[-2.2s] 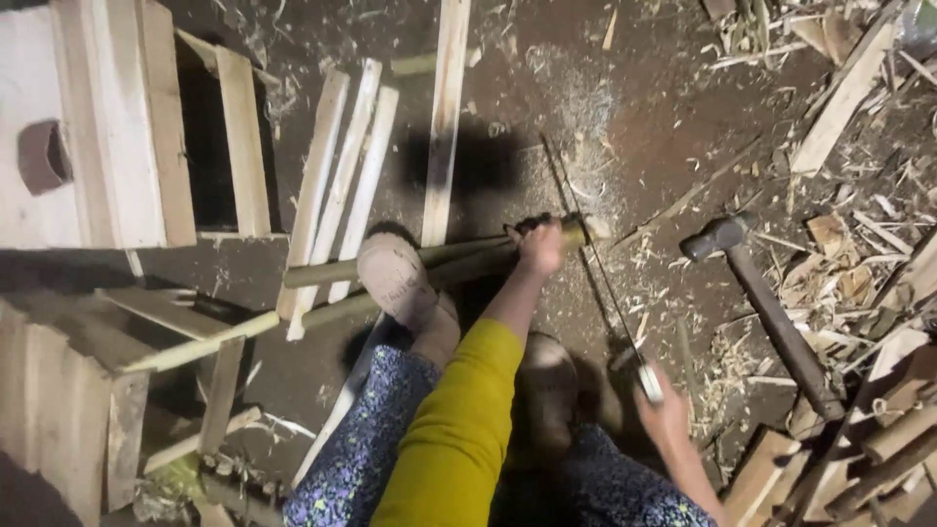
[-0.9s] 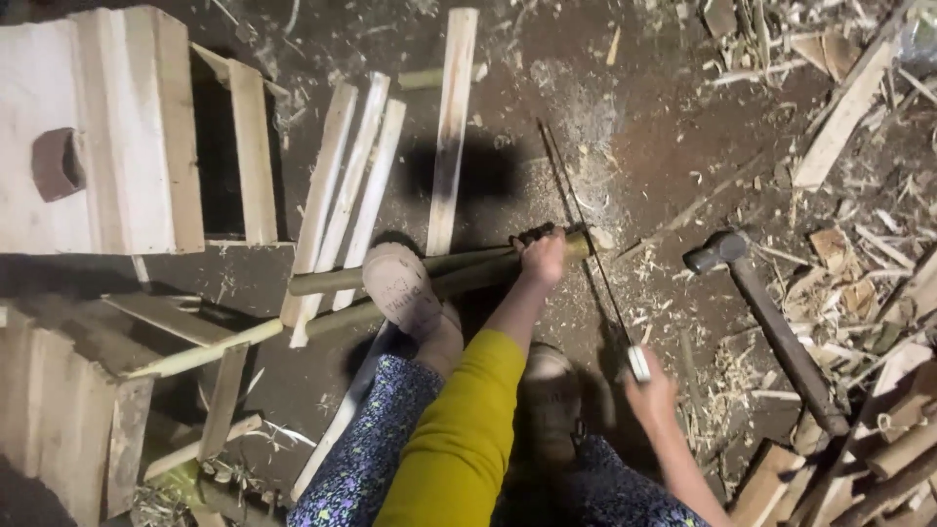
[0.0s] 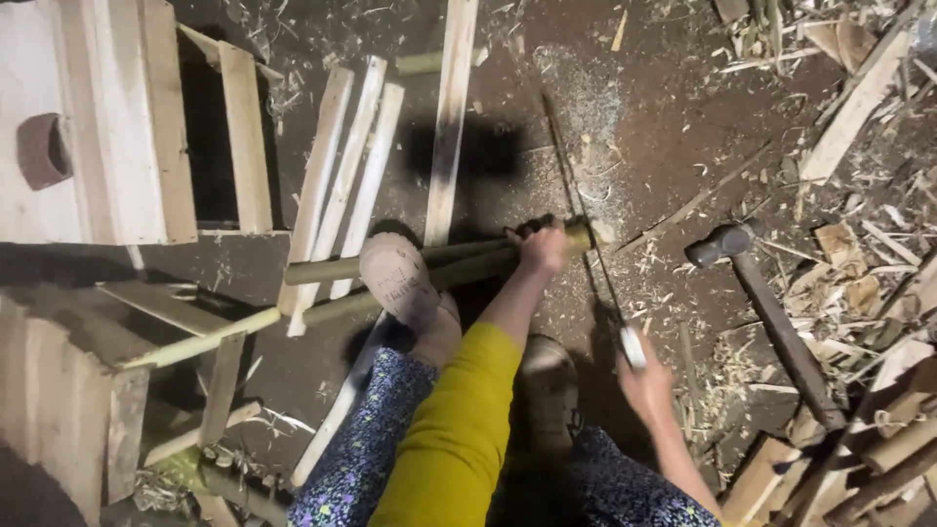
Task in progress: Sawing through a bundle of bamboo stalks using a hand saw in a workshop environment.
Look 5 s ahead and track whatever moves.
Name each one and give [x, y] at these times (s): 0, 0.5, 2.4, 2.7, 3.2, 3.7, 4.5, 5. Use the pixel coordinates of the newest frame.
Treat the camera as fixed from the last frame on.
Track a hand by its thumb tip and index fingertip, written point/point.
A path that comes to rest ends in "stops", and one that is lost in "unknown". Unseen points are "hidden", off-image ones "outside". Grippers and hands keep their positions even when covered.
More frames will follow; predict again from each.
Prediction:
hand saw with black and white handle: [591, 242] [580, 219] [592, 422] [592, 422] [590, 330] [600, 310] [611, 340] [599, 330]
bundle of green bamboo stalks: [447, 259] [444, 263] [413, 312] [411, 262] [423, 263] [426, 261] [428, 269] [428, 274]
left hand: [582, 243]/[556, 254] [550, 234]/[546, 244] [477, 324]/[479, 311] [488, 285]/[490, 275] [531, 263]/[524, 225] [531, 248]/[521, 234] [513, 258]/[509, 237] [526, 265]/[529, 224]
right hand: [627, 366]/[638, 334] [613, 341]/[625, 315] unknown

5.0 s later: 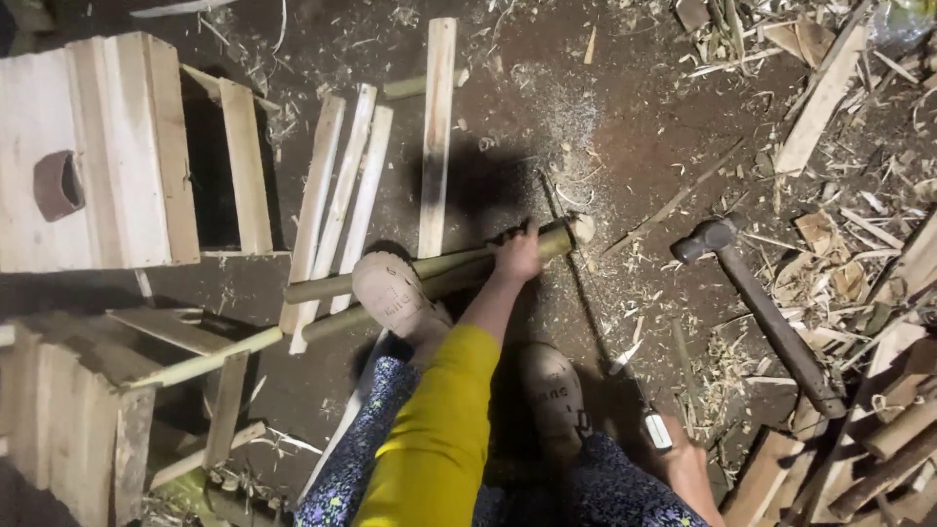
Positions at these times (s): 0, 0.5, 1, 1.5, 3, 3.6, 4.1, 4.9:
hand saw with black and white handle: [606, 315] [578, 246] [616, 306] [626, 341] [609, 301] [573, 234] [623, 334] [614, 317]
left hand: [532, 259]/[534, 219] [532, 255]/[533, 248] [533, 253]/[533, 243] stops
right hand: [656, 441]/[657, 410] [619, 349]/[626, 320] [634, 425]/[646, 397] [655, 448]/[672, 415] [635, 411]/[641, 381] [602, 334]/[608, 317] [646, 433]/[654, 402] [660, 443]/[664, 407]

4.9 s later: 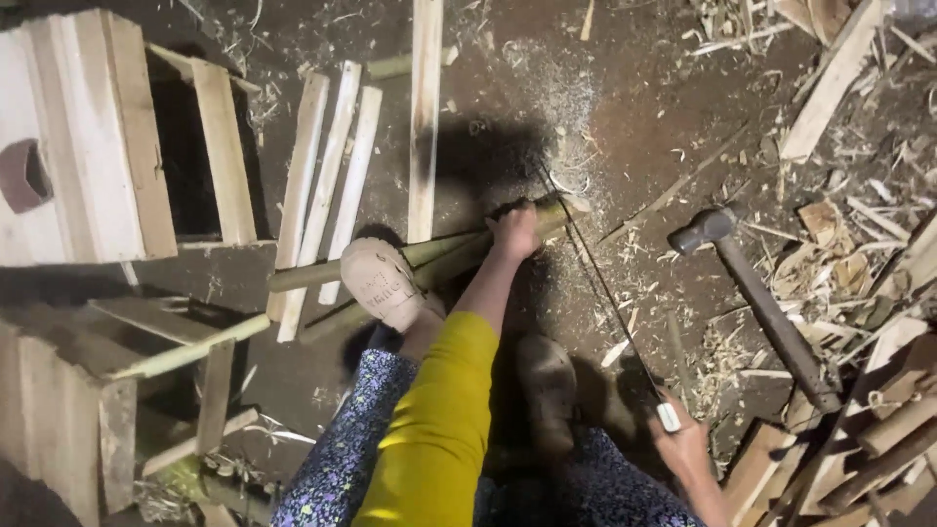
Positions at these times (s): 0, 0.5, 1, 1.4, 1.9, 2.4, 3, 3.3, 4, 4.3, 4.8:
hand saw with black and white handle: [611, 302] [623, 313] [620, 320] [611, 305] [624, 323] [564, 229] [586, 249] [606, 309] [610, 331] [564, 227] [564, 218]
left hand: [547, 234]/[529, 217] [530, 238]/[532, 212] [532, 213]/[524, 221] [540, 213]/[538, 224] [534, 211]/[515, 224] [530, 236]/[530, 215] [532, 226]/[530, 209] [543, 233]/[531, 208] [530, 233]/[528, 214] [532, 244]/[529, 221] [534, 250]/[535, 224]
right hand: [654, 424]/[659, 388] [670, 435]/[676, 403] [688, 462]/[687, 413] [657, 423]/[664, 389] [675, 462]/[683, 426] [600, 331]/[608, 308] [632, 359]/[634, 329] [647, 415]/[654, 385] [632, 433]/[644, 411] [599, 340]/[609, 317] [610, 336]/[614, 303]

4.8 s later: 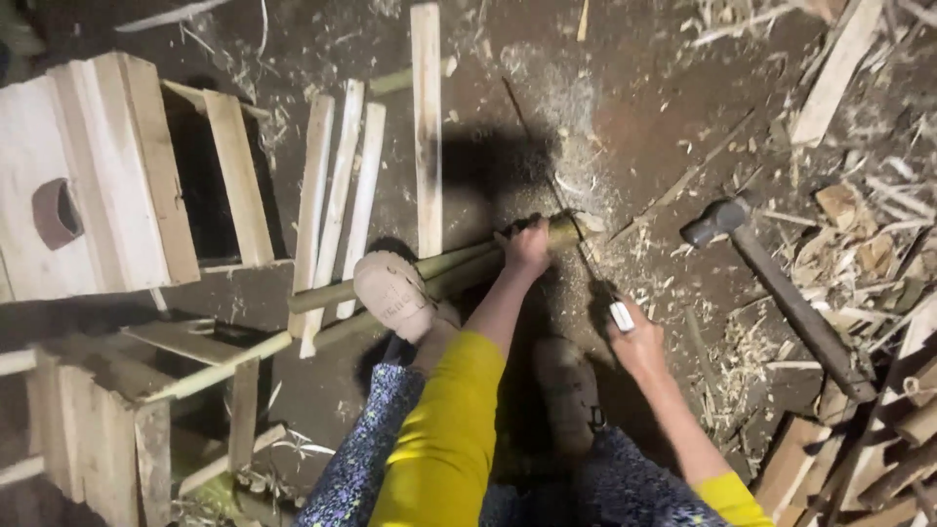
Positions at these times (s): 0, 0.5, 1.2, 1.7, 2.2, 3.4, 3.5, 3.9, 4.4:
hand saw with black and white handle: [571, 217] [626, 304] [626, 315] [618, 300] [572, 227] [608, 276] [580, 220] [573, 195] [575, 208]
bundle of green bamboo stalks: [441, 269] [442, 261] [437, 260] [438, 261] [440, 259] [438, 250] [442, 249] stops
left hand: [542, 250]/[542, 225] [567, 227]/[540, 223] [536, 232]/[537, 213] [550, 240]/[537, 213] [550, 243]/[538, 214] [536, 231]/[537, 211] [538, 234]/[537, 212] [546, 247]/[543, 217] [544, 230]/[549, 227]
right hand: [623, 334]/[626, 300] [663, 409]/[667, 377] [698, 444]/[691, 403] [660, 427]/[663, 405] [615, 333]/[623, 307] [642, 373]/[649, 348] [622, 339]/[632, 317] [602, 314]/[613, 289] [607, 324]/[615, 304]

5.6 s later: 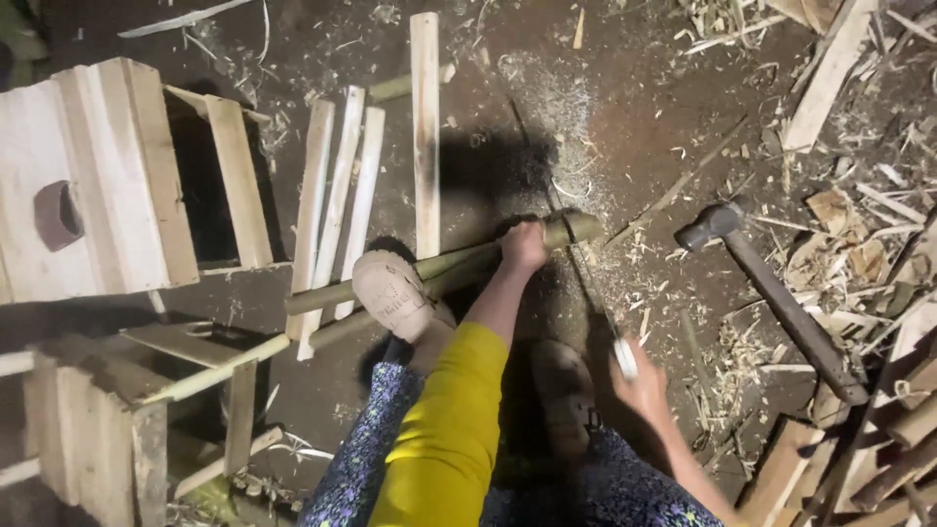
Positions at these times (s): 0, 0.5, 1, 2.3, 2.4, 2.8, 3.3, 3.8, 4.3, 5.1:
hand saw with black and white handle: [574, 243] [571, 222] [579, 219] [614, 315] [599, 262] [605, 305] [572, 205] [574, 195] [574, 195] [583, 206]
left hand: [537, 247]/[540, 244] [543, 250]/[546, 247] [544, 247]/[548, 246] [544, 241]/[547, 239] [548, 240]/[552, 239] [539, 241]/[543, 240] [546, 241]/[549, 243] [550, 247]/[546, 241] [554, 250]/[546, 235] [549, 233]/[547, 220]
right hand: [612, 368]/[622, 337] [602, 342]/[617, 321] [603, 333]/[615, 312] [623, 397]/[643, 365] [612, 361]/[629, 338] [607, 364]/[625, 340] [591, 342]/[617, 295] [801, 524]/[804, 464] [706, 462]/[801, 298] [600, 350]/[621, 327]

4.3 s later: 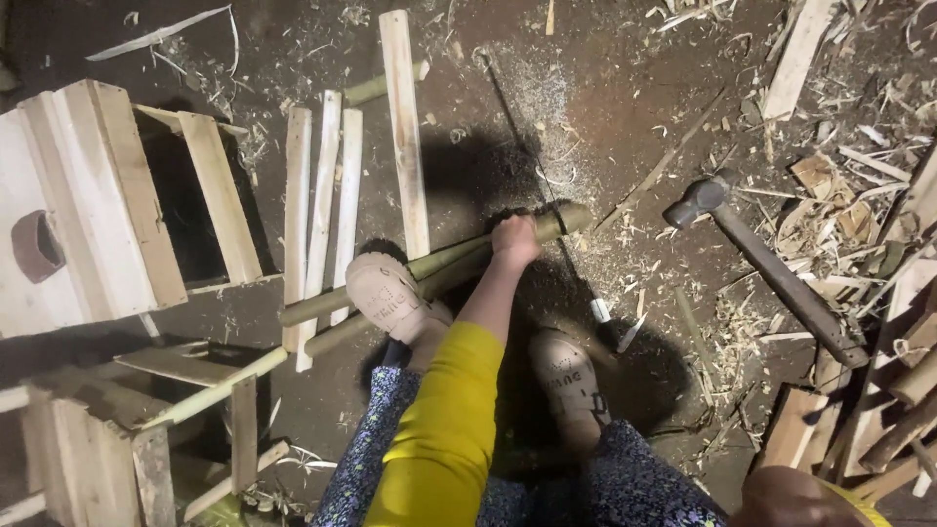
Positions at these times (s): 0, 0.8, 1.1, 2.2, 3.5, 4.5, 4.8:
hand saw with black and white handle: [549, 198] [562, 208] [560, 213] [555, 191] [571, 223] [624, 232] [662, 239]
left hand: [536, 252]/[528, 238] [530, 236]/[527, 223] [533, 242]/[535, 237] [532, 244]/[531, 242] [529, 238]/[525, 206] [486, 242]/[489, 226] [494, 240]/[504, 225]
right hand: [682, 475]/[762, 307] [587, 350]/[607, 325] [603, 350]/[609, 334] [589, 329]/[598, 293] [588, 354]/[599, 322] [629, 337]/[650, 323] [672, 398]/[688, 362]

